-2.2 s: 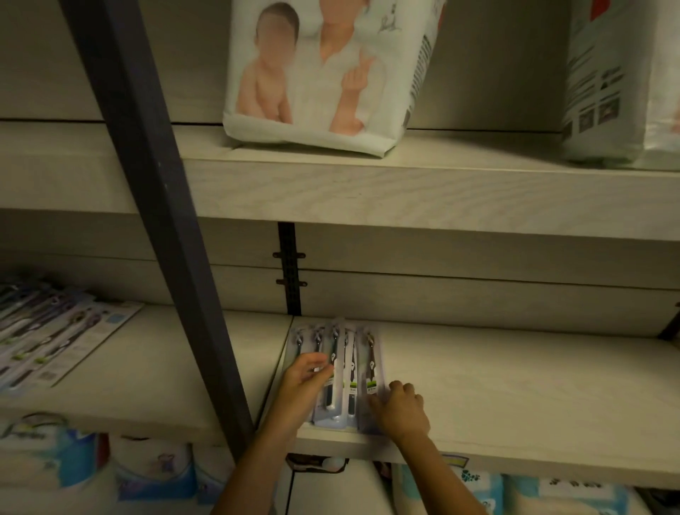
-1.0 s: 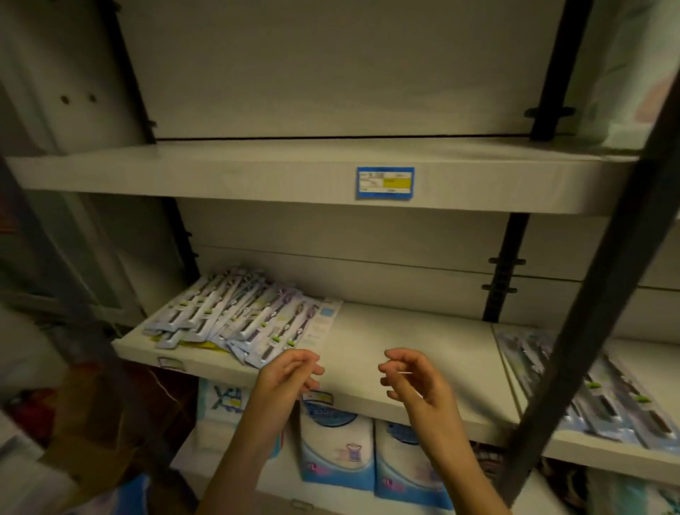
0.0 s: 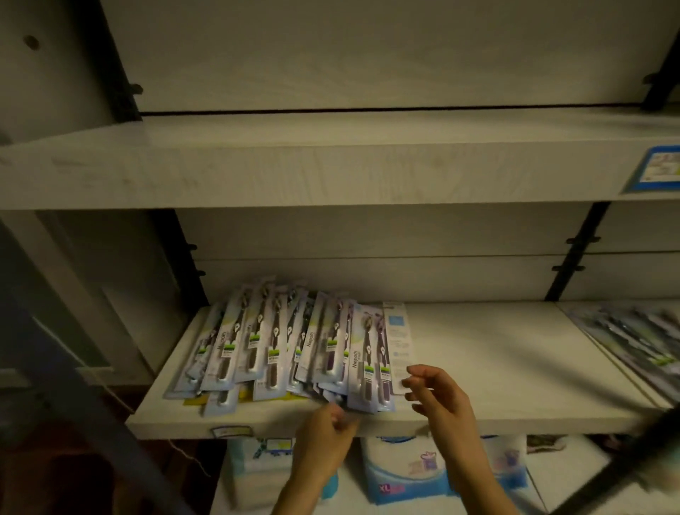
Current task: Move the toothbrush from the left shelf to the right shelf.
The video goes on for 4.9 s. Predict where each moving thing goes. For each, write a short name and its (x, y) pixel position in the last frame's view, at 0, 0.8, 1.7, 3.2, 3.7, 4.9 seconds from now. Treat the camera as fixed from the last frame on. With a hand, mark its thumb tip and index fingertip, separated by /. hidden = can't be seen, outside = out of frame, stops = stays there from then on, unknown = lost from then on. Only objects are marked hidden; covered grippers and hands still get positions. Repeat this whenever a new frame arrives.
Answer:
gray toothbrush in blister pack: (367, 359) (382, 345) (369, 342) (605, 392) outside outside
gray toothbrush in blister pack: (255, 334) (255, 334) (256, 326) (563, 388) outside outside
left hand: (355, 418)/(351, 426) (371, 393)/(374, 404) (264, 338)/(247, 331) (596, 444)/(578, 415) outside outside
right hand: (411, 376)/(404, 372) (393, 360)/(395, 352) (345, 356)/(348, 340) (661, 443)/(649, 414) outside outside

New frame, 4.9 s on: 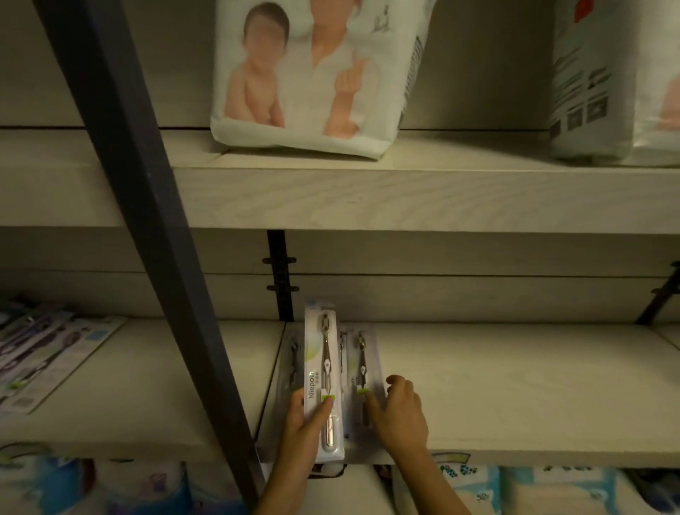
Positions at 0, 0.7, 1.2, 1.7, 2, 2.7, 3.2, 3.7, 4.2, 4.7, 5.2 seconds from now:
gray toothbrush in blister pack: (323, 382) (366, 374) (357, 374) stops
left hand: (331, 401)/(324, 385) (335, 403)/(331, 402) (296, 412)/(314, 412) (112, 423)/(127, 420) outside outside outside outside outside outside outside
right hand: (366, 387)/(384, 379) (362, 394)/(375, 400) (369, 393)/(368, 389) (160, 429)/(154, 417) (16, 414)/(26, 393) outside outside outside outside outside outside

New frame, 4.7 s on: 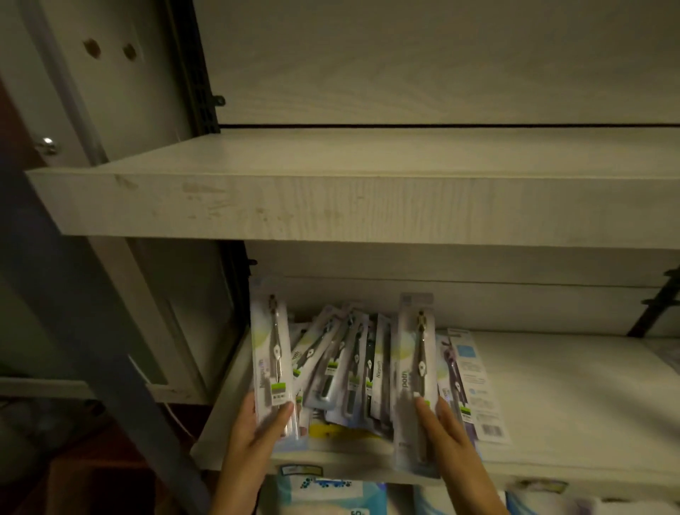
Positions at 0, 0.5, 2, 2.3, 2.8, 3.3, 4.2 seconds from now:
gray toothbrush in blister pack: (418, 382) (548, 415) outside outside outside hidden hidden
gray toothbrush in blister pack: (274, 366) (452, 411) outside outside outside outside outside
left hand: (293, 410)/(285, 385) (489, 498)/(456, 451) outside outside outside outside outside
right hand: (418, 401)/(415, 385) (549, 457)/(542, 446) outside outside outside outside outside

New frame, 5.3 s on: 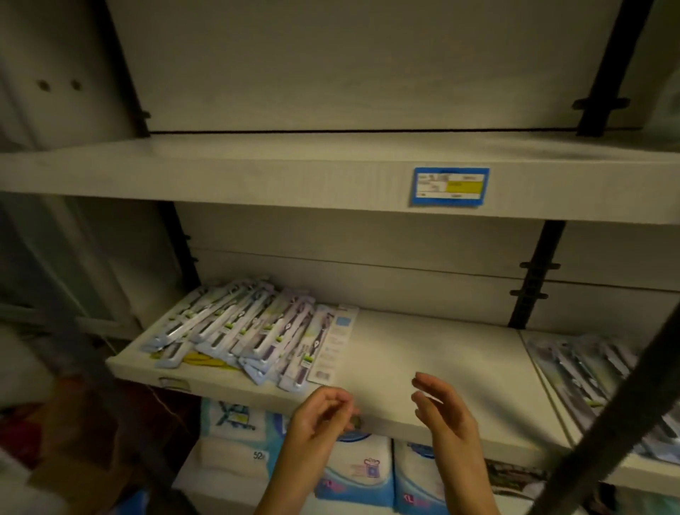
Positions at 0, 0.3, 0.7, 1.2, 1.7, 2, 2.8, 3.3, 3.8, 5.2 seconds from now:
purple toothbrush in blister pack: (278, 327) (278, 327) (278, 327) (271, 323) (333, 336) (369, 357) (384, 366) (436, 371) (596, 413) outside
purple toothbrush in blister pack: hidden hidden hidden (272, 329) (272, 329) (282, 328) (305, 330) (363, 344) (517, 388) outside
left hand: (349, 407)/(352, 405) (267, 385)/(268, 381) (257, 337)/(252, 336) (261, 335)/(248, 322) (304, 377)/(311, 350) (304, 360)/(291, 339) (301, 360)/(297, 349) (358, 403)/(352, 378) outside/(537, 452) outside
right hand: (411, 393)/(411, 375) (330, 380)/(325, 367) (284, 367)/(278, 359) (286, 355)/(281, 348) (311, 356)/(317, 346) (351, 369)/(354, 361) (363, 383)/(368, 372) (416, 398)/(426, 379) (622, 491)/(622, 446) outside

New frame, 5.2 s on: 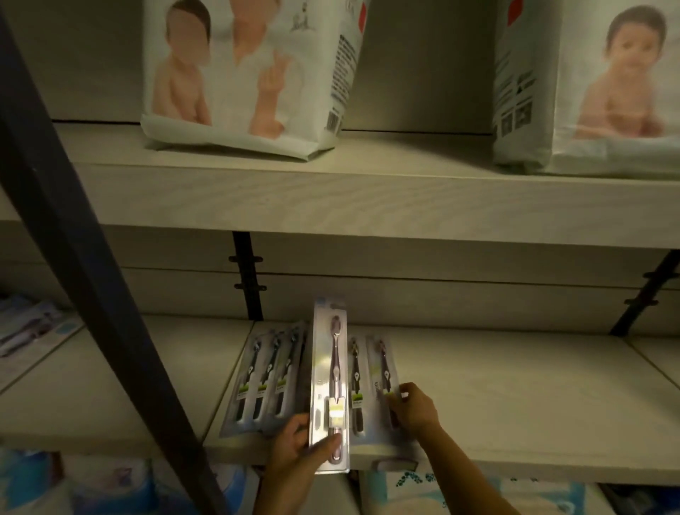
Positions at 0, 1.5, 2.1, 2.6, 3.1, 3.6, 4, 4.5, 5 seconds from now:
purple toothbrush in blister pack: (331, 384) (386, 392) stops
purple toothbrush in blister pack: (37, 354) (37, 354) (37, 354) (37, 354) (39, 353) (56, 353) (3, 373) (19, 382) (7, 377)
left hand: (341, 447)/(332, 425) (224, 446)/(228, 439) outside outside outside outside unknown
right hand: (385, 395)/(395, 395) (300, 408)/(292, 401) (11, 426)/(0, 411) outside outside outside outside outside outside

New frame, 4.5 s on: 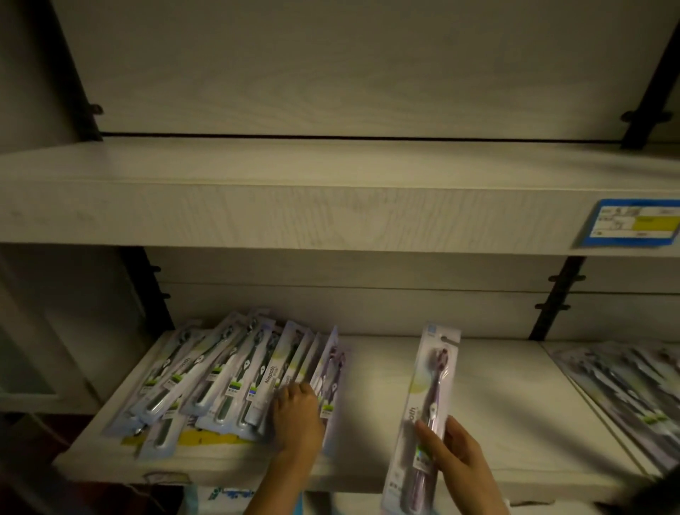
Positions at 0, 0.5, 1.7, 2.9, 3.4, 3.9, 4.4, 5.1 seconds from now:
purple toothbrush in blister pack: (424, 419) (441, 416) outside outside hidden hidden hidden hidden
purple toothbrush in blister pack: (320, 380) (358, 400) outside outside outside outside stops
left hand: (313, 398)/(303, 372) (377, 489)/(362, 438) outside outside outside outside outside (569, 471)/(578, 464)
right hand: (414, 431)/(410, 418) (432, 433)/(428, 418) outside outside outside outside outside (669, 459)/(654, 443)

